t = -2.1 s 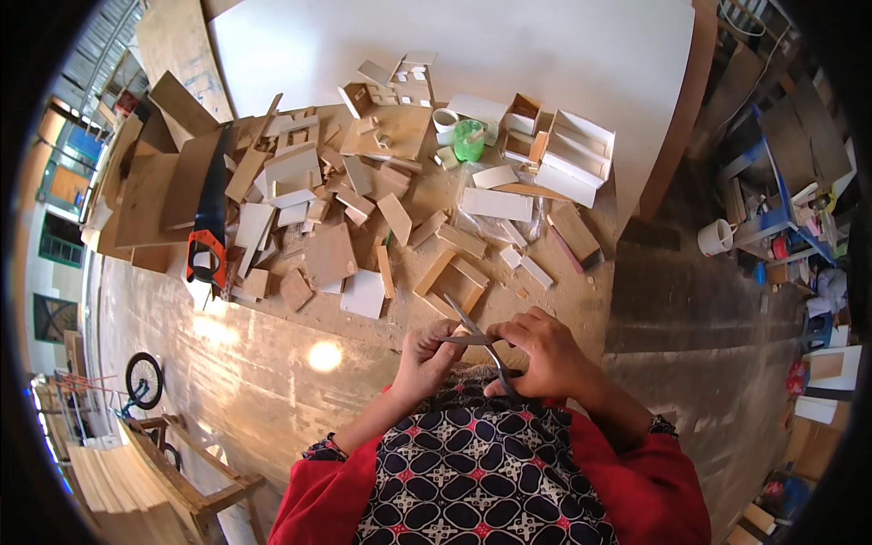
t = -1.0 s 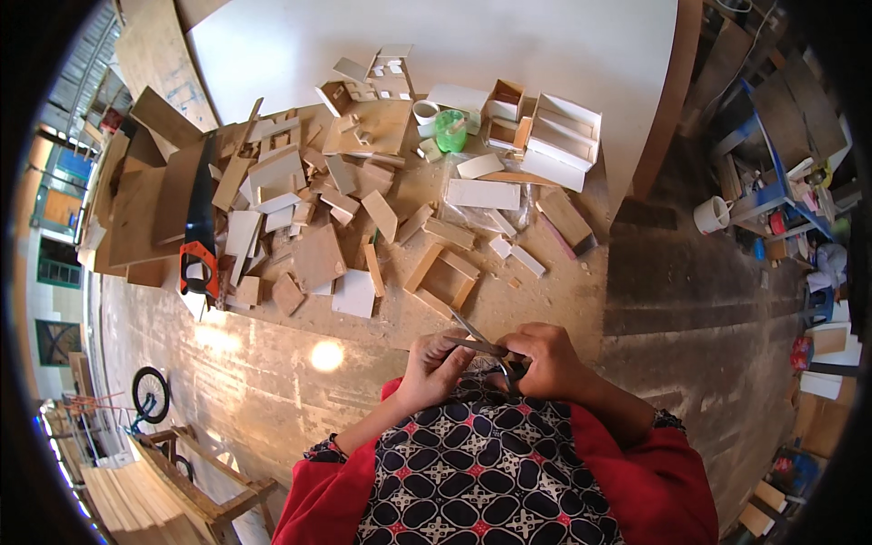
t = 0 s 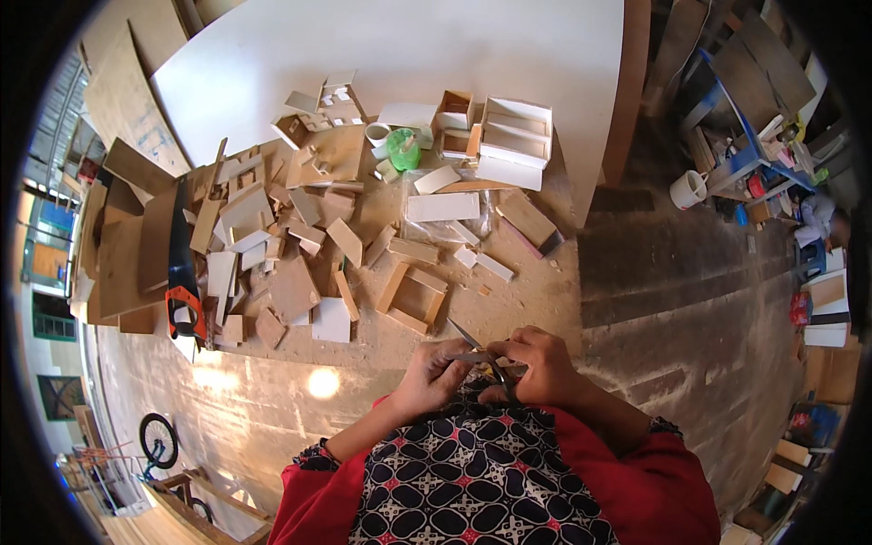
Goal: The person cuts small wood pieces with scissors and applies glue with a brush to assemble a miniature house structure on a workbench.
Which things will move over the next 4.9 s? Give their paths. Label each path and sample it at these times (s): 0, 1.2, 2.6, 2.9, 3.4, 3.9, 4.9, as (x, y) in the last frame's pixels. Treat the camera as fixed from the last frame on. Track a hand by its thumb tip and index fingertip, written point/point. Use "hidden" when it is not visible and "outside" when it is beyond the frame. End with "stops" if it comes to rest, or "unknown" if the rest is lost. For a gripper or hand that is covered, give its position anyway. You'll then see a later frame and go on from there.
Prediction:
metal scissors with black handles: (489, 360) (530, 317) (479, 315) stops
short thin wooden strip: (470, 357) (479, 339) (353, 350) (360, 342) (372, 338) (392, 334) (386, 338)
glue brush stick: (407, 143) (407, 143) (412, 141) (411, 140) (427, 149) (455, 271) (435, 313)
left hand: (472, 358)/(478, 366) (481, 339)/(490, 351) (348, 358)/(374, 349) (355, 349)/(376, 342) (366, 343)/(384, 339) (388, 347)/(402, 336) (382, 339)/(390, 330)
right hand: (485, 396)/(496, 350) (511, 345)/(527, 330) (421, 140)/(424, 136) (423, 134)/(426, 132) (457, 137)/(455, 142) (480, 264)/(477, 256) (461, 304)/(457, 296)

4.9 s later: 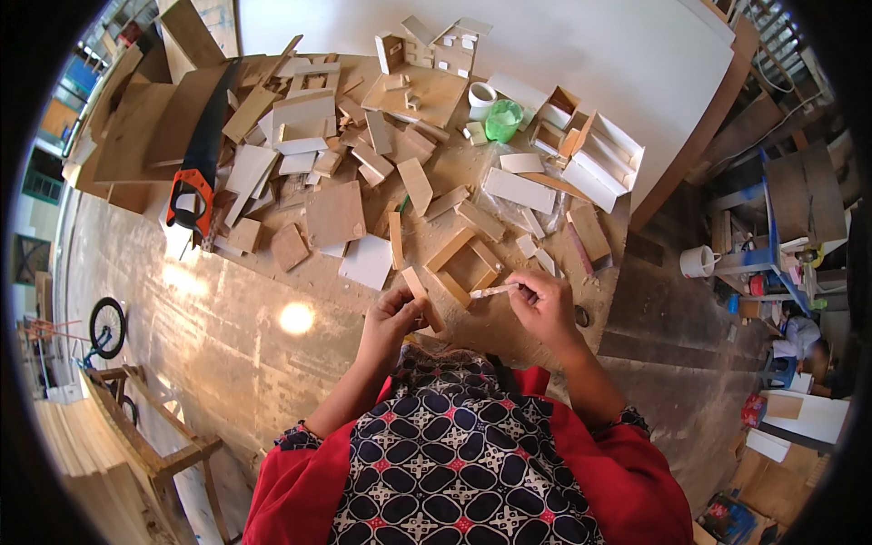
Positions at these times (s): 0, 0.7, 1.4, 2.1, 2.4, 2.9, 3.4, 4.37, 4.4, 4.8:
short thin wooden strip: (422, 298) (422, 297) (428, 294) (440, 290) (466, 283) (479, 282) hidden hidden hidden hidden
glue brush stick: (496, 290) (487, 298) (490, 298) (498, 304) (539, 283) (560, 286) (564, 284) (496, 215) (495, 215) (465, 242)
short tan wooden strip: (396, 238) (396, 238) (396, 238) (396, 238) (396, 238) (396, 238) (396, 238) (392, 222) (392, 223) (425, 271)
left hand: (420, 298)/(427, 291) (420, 296)/(427, 289) (426, 294)/(431, 287) (438, 287)/(437, 274) (461, 280)/(459, 265) (483, 271)/(479, 267) (459, 286)/(459, 271) (397, 238)/(386, 231) (397, 239)/(388, 230) (415, 266)/(429, 255)
right hand: (514, 290)/(513, 281) (506, 292)/(510, 292) (504, 303)/(509, 297) (507, 321)/(505, 310) (546, 300)/(549, 288) (563, 303)/(569, 292) (568, 301)/(573, 291) (515, 229)/(516, 220) (514, 230)/(515, 221) (492, 256)/(491, 243)

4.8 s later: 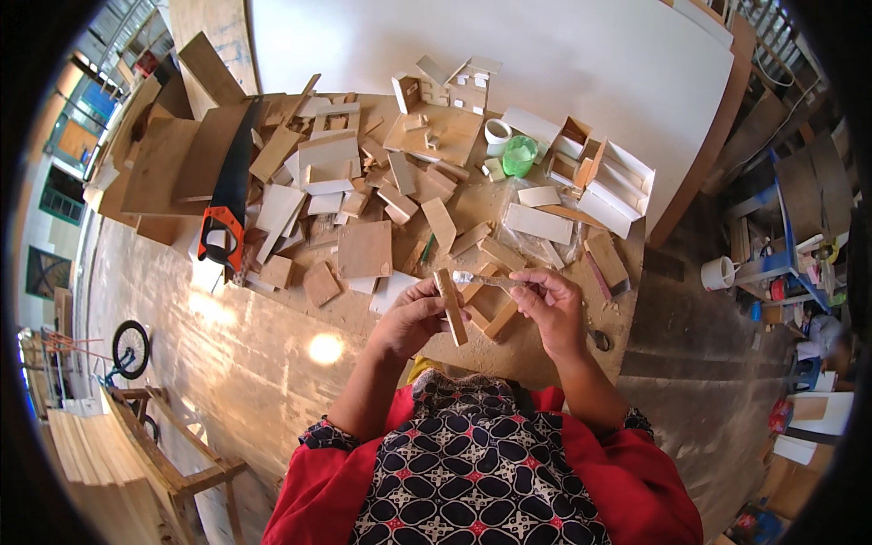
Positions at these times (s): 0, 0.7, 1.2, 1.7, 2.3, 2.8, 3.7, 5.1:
glue brush stick: (488, 279) (511, 280) (511, 319) (515, 316) (501, 310) (524, 267) (527, 155) (527, 155)
short tan wooden strip: (451, 307) (473, 325) (456, 291) (451, 286) (440, 276) (433, 275) (459, 275) (504, 279)
left hand: (441, 301)/(455, 290) (456, 317)/(475, 298) (436, 291)/(446, 273) (433, 287)/(440, 270) (429, 281)/(429, 266) (424, 278)/(422, 265) (461, 273)/(449, 273) (414, 305)/(413, 303)
right hand: (514, 290)/(512, 277) (535, 295)/(539, 285) (535, 332)/(540, 322) (543, 331)/(543, 323) (523, 328)/(526, 313) (553, 271)/(547, 273) (478, 254)/(476, 249) (513, 291)/(520, 281)

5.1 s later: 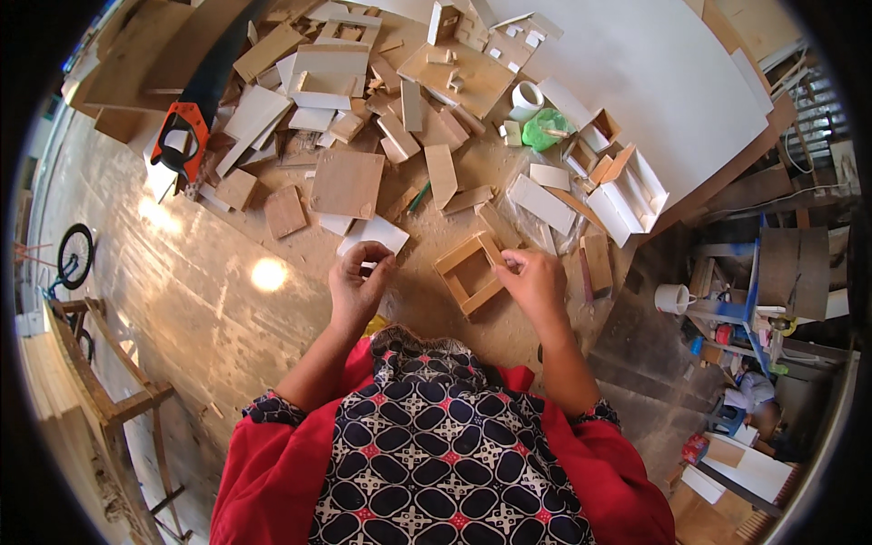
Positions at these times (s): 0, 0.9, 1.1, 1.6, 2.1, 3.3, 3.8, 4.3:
left hand: (388, 259)/(387, 256) (460, 321)/(460, 296) (463, 321)/(463, 297) (463, 319)/(464, 299) (463, 317)/(463, 300) (402, 289)/(405, 279) (402, 292)/(406, 284) (396, 298)/(400, 290)
right hand: (498, 268)/(507, 259) (523, 280)/(512, 260) (523, 282)/(512, 262) (517, 284)/(512, 263) (516, 282)/(512, 264) (610, 255)/(618, 252) (600, 242)/(613, 228) (593, 256)/(597, 250)

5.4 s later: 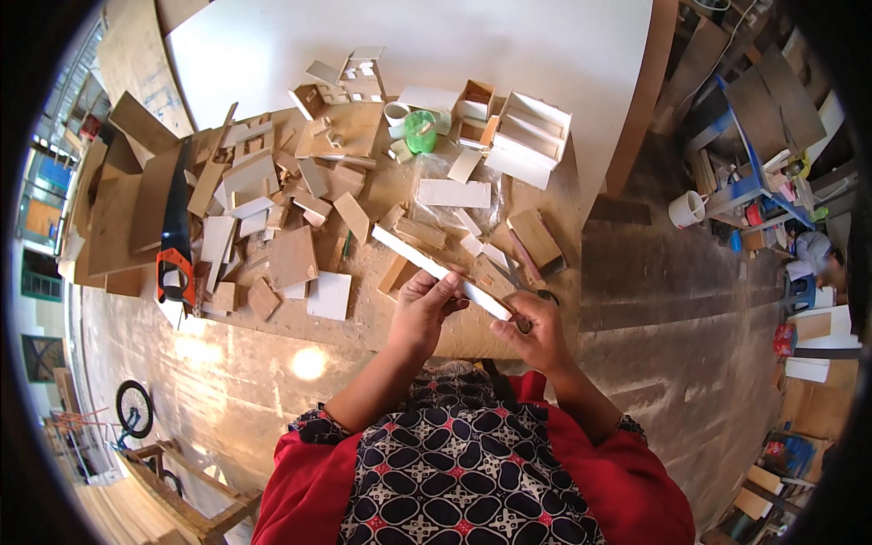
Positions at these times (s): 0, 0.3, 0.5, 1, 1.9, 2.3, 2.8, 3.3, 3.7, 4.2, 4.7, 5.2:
long wooden strip with one white face: (441, 272) (432, 275) (424, 284) (377, 310) (387, 324) (407, 302) (431, 309) (429, 309) (427, 309) (431, 307) (429, 309) (426, 302)
left hand: (451, 276)/(458, 273) (446, 281)/(457, 275) (408, 271)/(429, 261) (375, 300)/(386, 309) (387, 319)/(396, 319) (396, 299)/(402, 293) (419, 318)/(428, 322) (415, 319)/(427, 322) (423, 320)/(435, 329) stops
right hand: (497, 315)/(500, 319) (491, 311)/(495, 323) (464, 331)/(463, 334) (525, 311)/(532, 282) (538, 316)/(547, 287) (452, 339)/(451, 326) (468, 324)/(465, 337) (463, 325)/(460, 337) (461, 326)/(457, 332) (456, 332)/(474, 324) (463, 329)/(476, 315) (457, 326)/(460, 309)

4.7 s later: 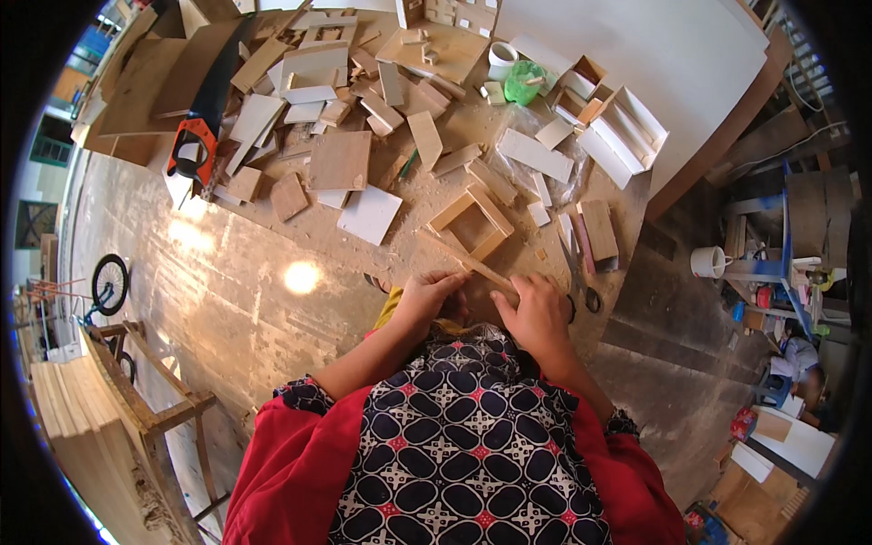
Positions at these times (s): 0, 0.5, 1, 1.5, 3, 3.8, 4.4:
metal scissors with black handles: (575, 272) (575, 272) (575, 272) (575, 272) (539, 310) (521, 310) (517, 324)
long wooden strip with one white face: (471, 263) (473, 255) (473, 260) (472, 261) (502, 243) (510, 253) (512, 277)
left hand: (460, 275)/(468, 281) (458, 274)/(467, 279) (467, 280)/(476, 283) (467, 283)/(473, 276) (490, 249)/(493, 249) (500, 255)/(500, 260) (500, 280)/(499, 285)
right hand: (499, 295)/(516, 285) (495, 291)/(503, 274) (494, 296)/(502, 279) (494, 299)/(501, 281) (529, 337)/(537, 306) (505, 328)/(515, 300) (500, 338)/(503, 307)

